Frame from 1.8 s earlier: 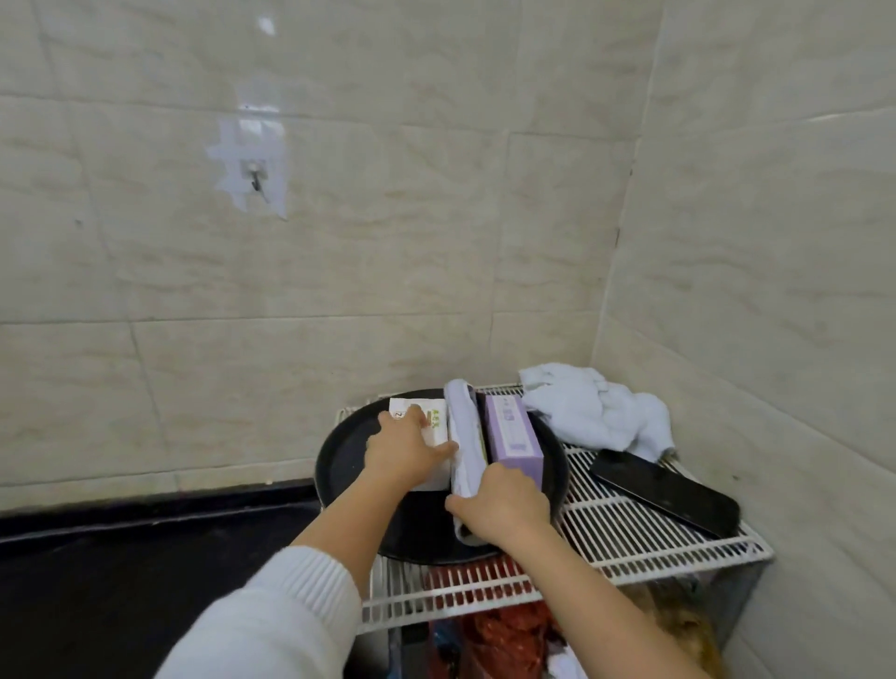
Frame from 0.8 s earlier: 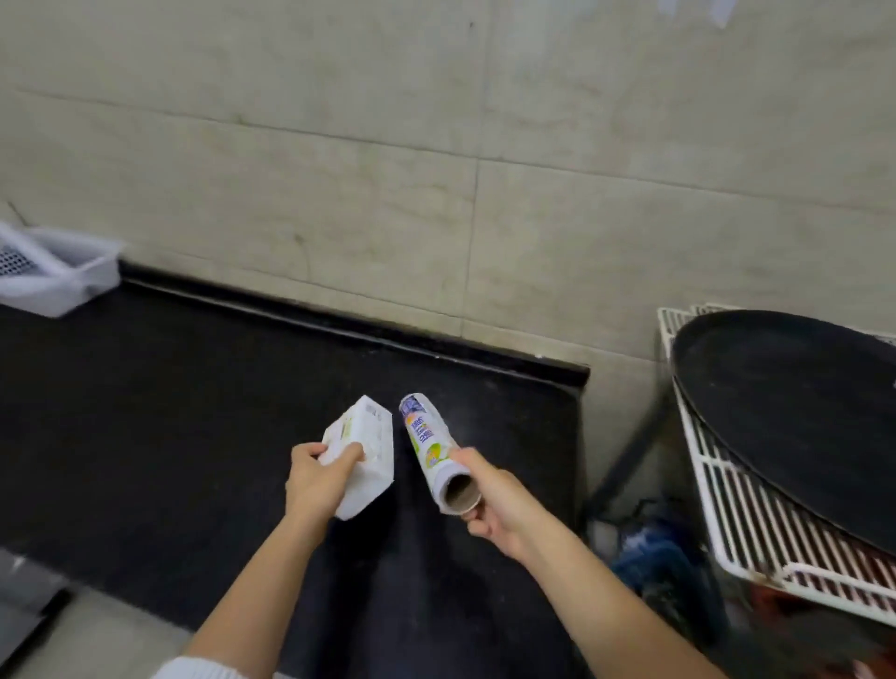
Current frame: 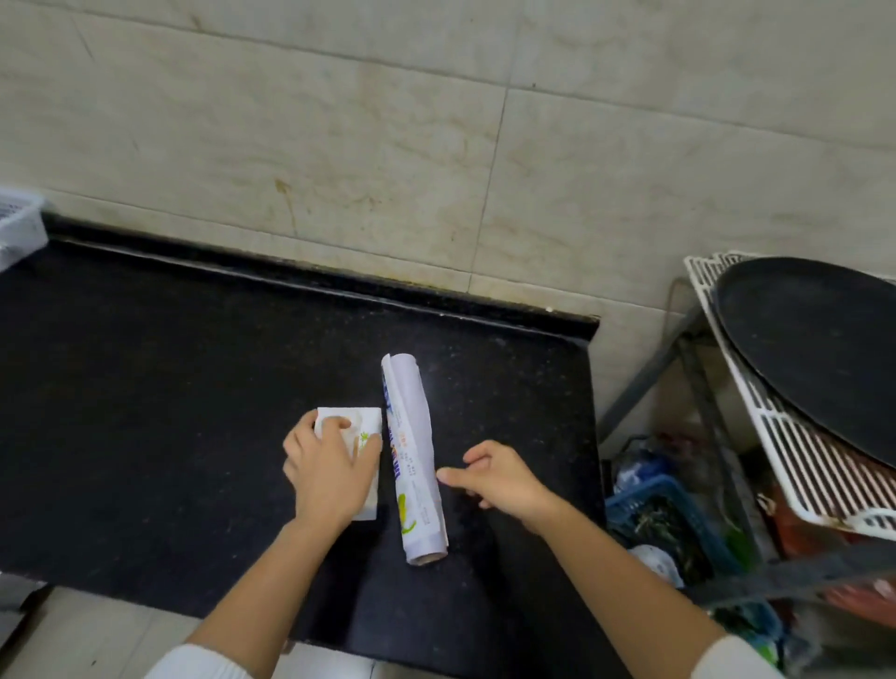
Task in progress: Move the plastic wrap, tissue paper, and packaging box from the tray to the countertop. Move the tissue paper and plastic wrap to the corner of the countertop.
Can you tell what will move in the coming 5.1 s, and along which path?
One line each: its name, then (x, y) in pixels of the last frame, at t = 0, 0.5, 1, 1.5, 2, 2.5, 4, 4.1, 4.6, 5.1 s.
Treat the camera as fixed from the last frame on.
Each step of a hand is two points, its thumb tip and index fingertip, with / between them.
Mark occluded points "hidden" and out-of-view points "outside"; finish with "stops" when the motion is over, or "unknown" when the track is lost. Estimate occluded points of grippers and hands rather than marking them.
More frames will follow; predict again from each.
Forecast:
firm white tissue pack: (353, 459) (351, 445) (351, 445) (351, 445) (351, 445) (355, 459) outside outside outside outside
thick plastic wrap roll: (414, 458) (414, 458) (414, 458) (414, 458) (414, 458) (412, 452) outside outside outside outside
printed paper wrapper: (414, 458) (414, 458) (414, 458) (414, 458) (414, 458) (412, 452) outside outside outside outside
purple cardboard box: outside outside outside (672, 282) (491, 458) (494, 472) stops
left hand: (374, 436)/(348, 426) (733, 348)/(722, 326) (805, 376)/(768, 336) (563, 334)/(552, 309) (271, 503)/(270, 485) (341, 447)/(327, 412) outside outside outside outside
right hand: (437, 475)/(461, 465) (860, 335)/(858, 323) outside (680, 309)/(704, 253) (476, 489)/(510, 457) (406, 464)/(428, 438) outside outside outside outside

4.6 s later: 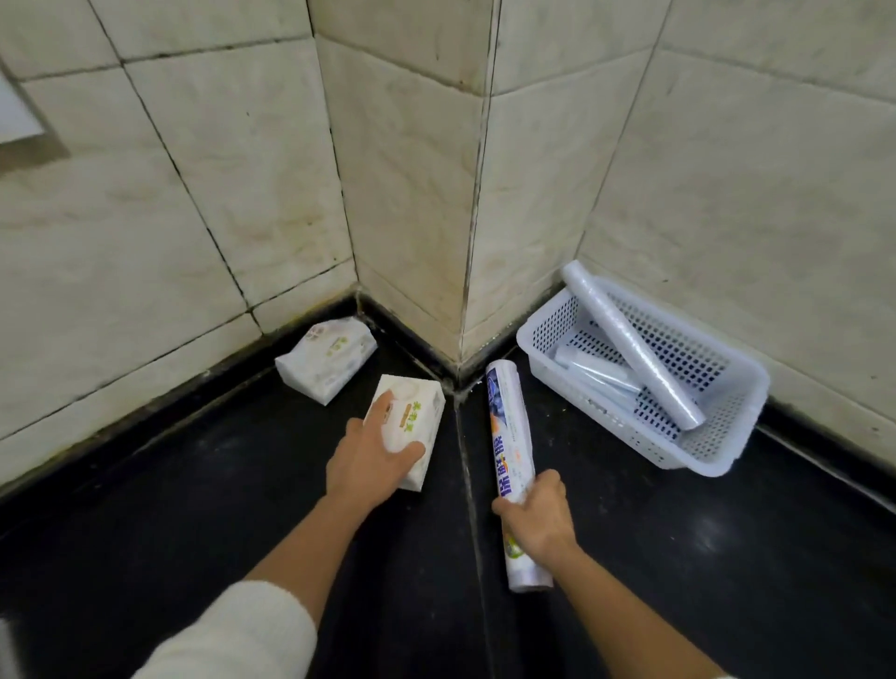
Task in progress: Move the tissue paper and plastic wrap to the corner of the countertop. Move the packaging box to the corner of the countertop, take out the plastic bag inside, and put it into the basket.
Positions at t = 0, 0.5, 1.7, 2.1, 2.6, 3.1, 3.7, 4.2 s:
firm white tissue pack: (407, 427) (388, 377) hidden hidden hidden (381, 389) stops
thick plastic wrap roll: (517, 473) (511, 470) hidden hidden hidden (535, 500) stops
printed paper wrapper: (517, 473) (511, 470) hidden hidden hidden (533, 493) stops
purple cardboard box: hidden hidden hidden hidden outside outside outside (636, 512)
left hand: (421, 443)/(386, 390) (394, 407)/(370, 361) outside unknown

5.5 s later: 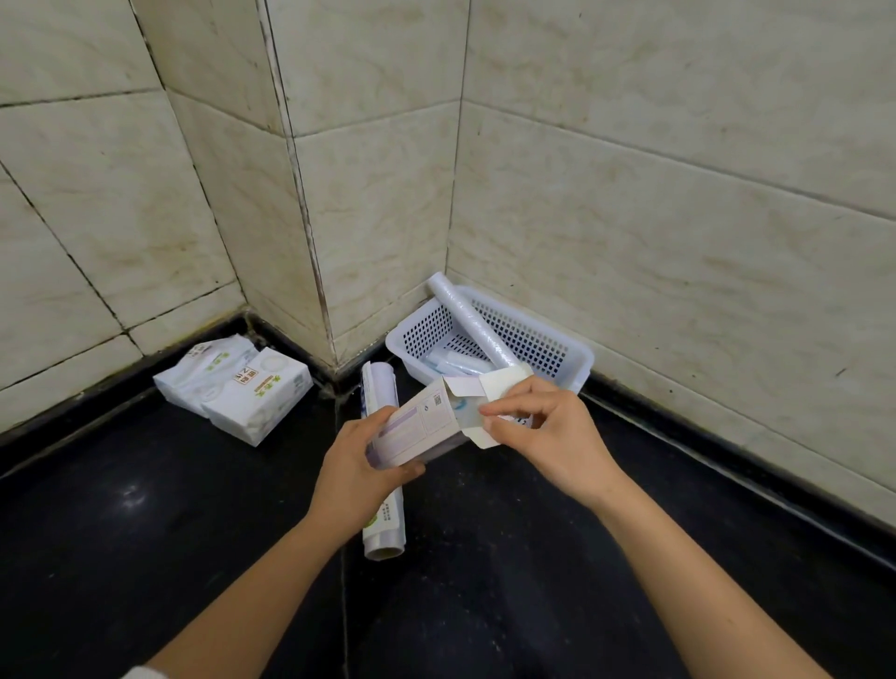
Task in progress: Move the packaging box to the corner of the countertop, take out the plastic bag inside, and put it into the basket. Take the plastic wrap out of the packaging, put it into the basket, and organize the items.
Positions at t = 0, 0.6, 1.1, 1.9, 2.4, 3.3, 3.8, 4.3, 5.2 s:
thick plastic wrap roll: (382, 483) (382, 483) (382, 483) (382, 483) (382, 483) (382, 483) (382, 483) (382, 483) (378, 454)
printed paper wrapper: (382, 497) (382, 497) (382, 497) (382, 497) (382, 497) (382, 497) (382, 497) (382, 497) (374, 456)
purple cardboard box: (427, 424) (426, 442) (426, 447) (437, 408) (475, 413) (606, 549) stops
clear zip bags with white label: (472, 412) (483, 429) (482, 433) (500, 439) (616, 379) (586, 384) (481, 389) (478, 385) (484, 389)
left hand: (421, 465)/(395, 403) (421, 485)/(410, 417) (422, 485)/(416, 420) (397, 420)/(406, 369) (442, 453)/(439, 394) (511, 459)/(512, 420) (456, 399)/(438, 360) (439, 395)/(425, 354) (382, 470)/(365, 467)
right hand: (484, 420)/(477, 413) (467, 457)/(477, 403) (462, 449)/(464, 440) (497, 479)/(502, 461) (595, 430)/(577, 424) (595, 429)/(595, 435) (502, 411)/(509, 381) (494, 388)/(495, 380) (399, 435)/(387, 435)

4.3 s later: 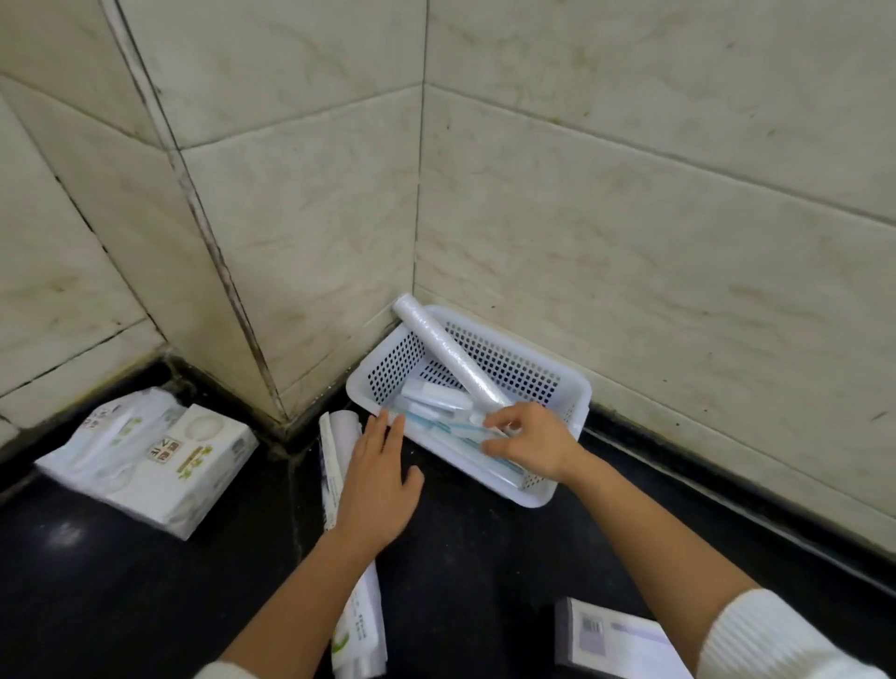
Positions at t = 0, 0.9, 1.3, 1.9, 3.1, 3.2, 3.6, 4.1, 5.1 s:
firm white tissue pack: (186, 469) (186, 469) (186, 469) (186, 469) (186, 469) (186, 469) (186, 469) (193, 468) (173, 432)
crumpled white tissue pack: (109, 441) (109, 441) (109, 441) (109, 441) (109, 441) (109, 441) (109, 441) (109, 441) (156, 391)
thick plastic wrap roll: (350, 546) (361, 534) (361, 534) (444, 490) (462, 376) (463, 379) (455, 366) (454, 377) (454, 377)
printed paper wrapper: (353, 567) (324, 563) (297, 577) (327, 568) (376, 385) stops
left hand: (417, 459)/(397, 407) (352, 564)/(330, 553) (323, 582)/(324, 580) (331, 574)/(315, 549) (459, 435)/(464, 433) (459, 434)/(463, 433) (350, 413)/(363, 416) (99, 499)/(72, 467) (83, 419)/(85, 417)
right hand: (482, 445)/(482, 430) (371, 513)/(355, 512) (337, 552)/(358, 560) (434, 532)/(448, 519) (472, 410)/(486, 389) (473, 409)/(486, 391) (418, 394)/(426, 369) (183, 512)/(204, 444) (151, 428)/(175, 406)

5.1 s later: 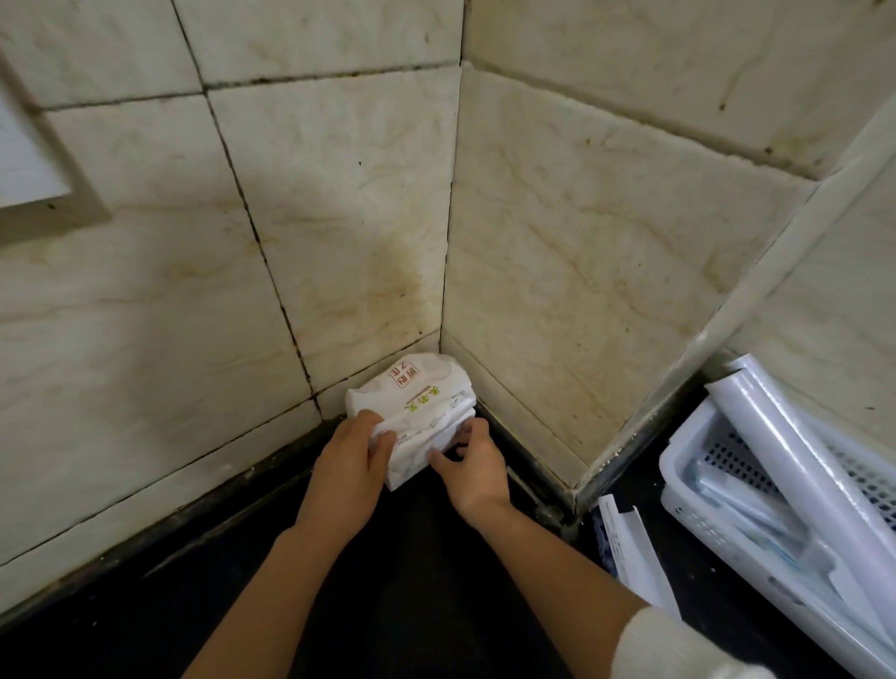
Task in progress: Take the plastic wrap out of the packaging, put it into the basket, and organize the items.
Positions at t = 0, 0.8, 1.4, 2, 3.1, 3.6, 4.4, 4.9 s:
thick plastic wrap roll: (819, 507) (819, 507) (824, 483) outside (868, 466) stops
clear zip bags with white label: (826, 577) (826, 577) (826, 577) (826, 577) (787, 581) outside (762, 558) (810, 568)
folded clear zip bags: (742, 497) (742, 497) (742, 497) hidden (756, 524) (781, 573) (745, 517) (781, 520)
thin plastic wrap roll: (829, 469) (829, 469) (829, 482) (829, 496) (820, 480) stops
left hand: (391, 433)/(389, 429) (754, 561)/(739, 512) (763, 530)/(730, 473) (813, 499)/(829, 467) (726, 530)/(758, 476) (731, 540)/(768, 548) (722, 499)/(738, 481) (735, 492)/(739, 467)
right hand: (428, 450)/(452, 432) (831, 513)/(836, 485) (808, 495)/(830, 475) (889, 464)/outside (820, 623)/(818, 586) outside (716, 534)/(754, 543) (824, 552)/(802, 519)

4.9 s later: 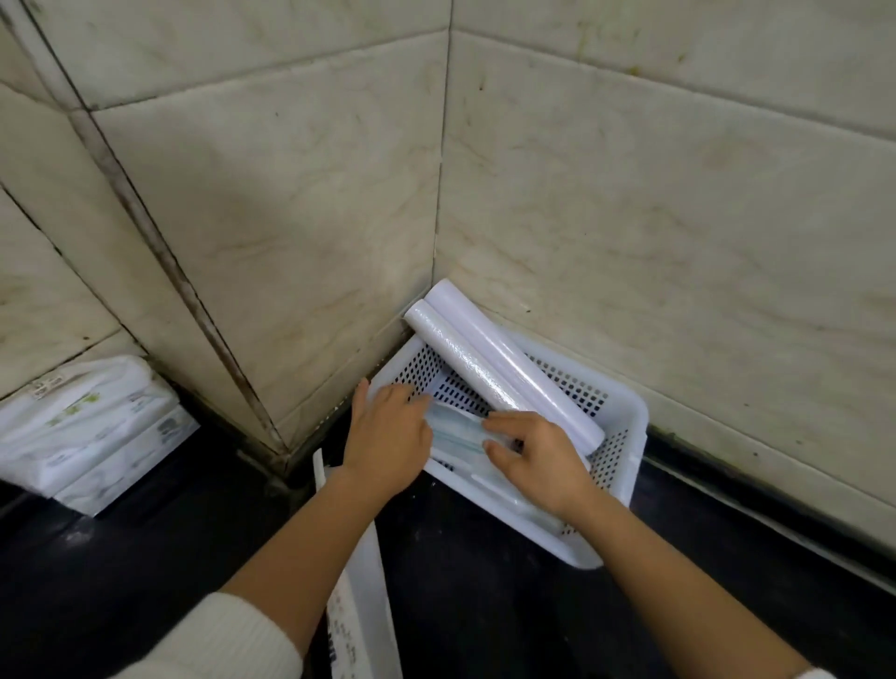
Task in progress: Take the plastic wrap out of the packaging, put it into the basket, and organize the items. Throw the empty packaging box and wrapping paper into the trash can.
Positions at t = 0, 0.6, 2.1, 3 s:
printed paper wrapper: (358, 588) (357, 569) hidden hidden
clear zip bags with white label: (483, 459) (498, 489) hidden hidden
folded clear zip bags: (451, 427) (452, 451) hidden hidden
left hand: (420, 414)/(432, 390) (419, 666)/(374, 577) unknown
right hand: (486, 442)/(480, 420) outside/(667, 649) unknown

